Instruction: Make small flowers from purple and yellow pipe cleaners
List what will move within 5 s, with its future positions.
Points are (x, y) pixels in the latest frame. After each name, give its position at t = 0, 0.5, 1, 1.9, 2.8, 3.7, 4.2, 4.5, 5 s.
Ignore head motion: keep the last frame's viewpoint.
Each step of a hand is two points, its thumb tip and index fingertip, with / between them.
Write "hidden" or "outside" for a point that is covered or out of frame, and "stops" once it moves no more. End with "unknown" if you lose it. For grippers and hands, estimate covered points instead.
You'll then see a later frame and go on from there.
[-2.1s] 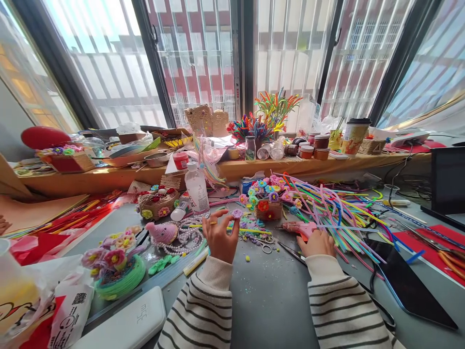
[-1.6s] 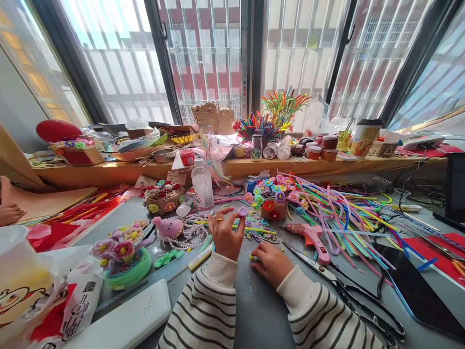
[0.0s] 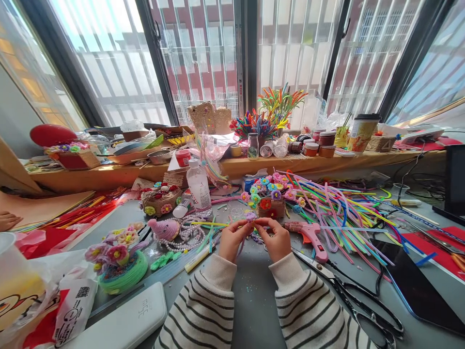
purple pipe cleaner flower: (251, 219) (249, 218) (250, 218) (260, 225) stops
left hand: (251, 225)/(250, 221) (252, 225)/(250, 223) (254, 225)/(251, 224) (256, 229)/(258, 226) stops
right hand: (257, 225)/(255, 223) (257, 226)/(254, 226) (259, 224)/(256, 225) (271, 219)/(270, 222) (266, 223)/(265, 224) stops

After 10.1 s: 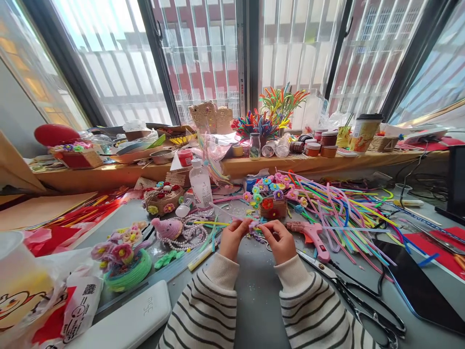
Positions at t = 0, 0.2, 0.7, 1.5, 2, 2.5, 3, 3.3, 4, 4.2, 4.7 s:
purple pipe cleaner flower: (254, 225) (223, 212) (201, 208) (206, 209) (210, 209) (215, 210) (226, 209) stops
pale yellow lighter: (200, 259) (200, 259) (200, 259) (218, 257) (228, 256) (243, 233) (241, 226) stops
left hand: (248, 220)/(250, 219) (222, 211)/(222, 209) (196, 211)/(194, 208) (200, 210)/(199, 210) (206, 209)/(203, 208) (213, 211)/(209, 208) (222, 212)/(217, 209) (224, 212)/(221, 208) stops
right hand: (264, 227)/(261, 230) (261, 230)/(259, 232) (231, 240)/(226, 236) (208, 258)/(209, 257) (233, 265)/(232, 254) (241, 233)/(239, 229) (247, 210)/(240, 235) (244, 209)/(243, 232) stops

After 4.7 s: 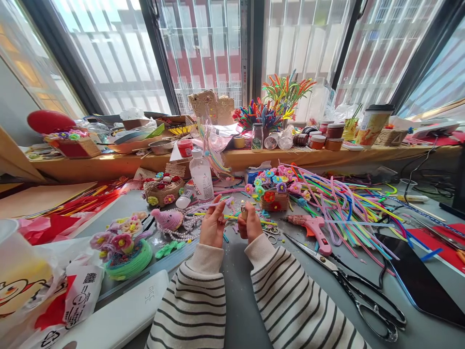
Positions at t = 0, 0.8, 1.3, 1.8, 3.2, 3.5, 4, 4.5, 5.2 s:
pale yellow lighter: (244, 214) (241, 215) (258, 214) (252, 217) (262, 212) (245, 222) (238, 229) (241, 241) (241, 241)
right hand: (247, 201)/(246, 223) (245, 202)/(244, 224) (276, 202)/(256, 222) (276, 202)/(250, 216) (249, 210)/(257, 223) (243, 230)/(238, 224) (234, 240)/(237, 228) (279, 223)/(277, 221) (272, 235)/(271, 229)

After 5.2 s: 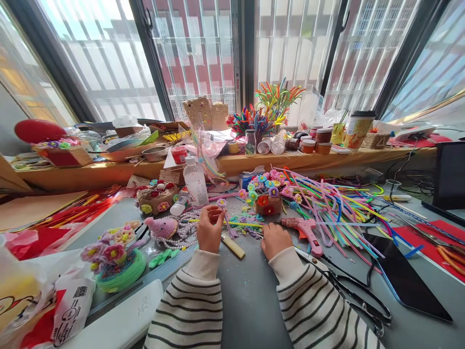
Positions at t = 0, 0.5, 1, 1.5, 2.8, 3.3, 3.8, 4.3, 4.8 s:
purple pipe cleaner flower: (222, 204) (230, 209) (227, 207) (229, 206) (228, 203) (227, 200) (226, 200) (225, 195) (216, 194)
small silver scissors: (258, 237) (261, 238) (264, 245) (263, 243) (246, 233) (249, 230) (252, 226) (253, 226) (237, 244)
left hand: (226, 212)/(218, 209) (236, 220)/(235, 222) (235, 217)/(233, 221) (233, 215)/(234, 218) (234, 214)/(232, 213) (239, 217)/(238, 215) (245, 221)/(243, 221) (240, 217)/(238, 219) (231, 212)/(232, 213)
right hand: (265, 239)/(265, 232) (266, 243)/(268, 236) (267, 249)/(272, 253) (261, 252)/(273, 258) (240, 246)/(244, 252) (243, 241)/(250, 247) (245, 236)/(253, 245) (247, 233)/(247, 242) (239, 257)/(238, 267)

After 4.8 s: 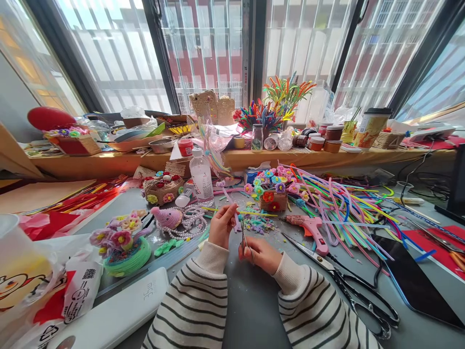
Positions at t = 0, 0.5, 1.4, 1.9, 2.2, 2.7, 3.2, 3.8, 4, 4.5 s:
right hand: (244, 250)/(242, 261) (236, 258)/(244, 263) (242, 253)/(242, 262) (240, 253)/(244, 261) (239, 250)/(246, 260) (239, 253)/(245, 262) (239, 253)/(244, 262) (237, 253)/(245, 262) (237, 251)/(246, 262) (240, 248)/(245, 262)

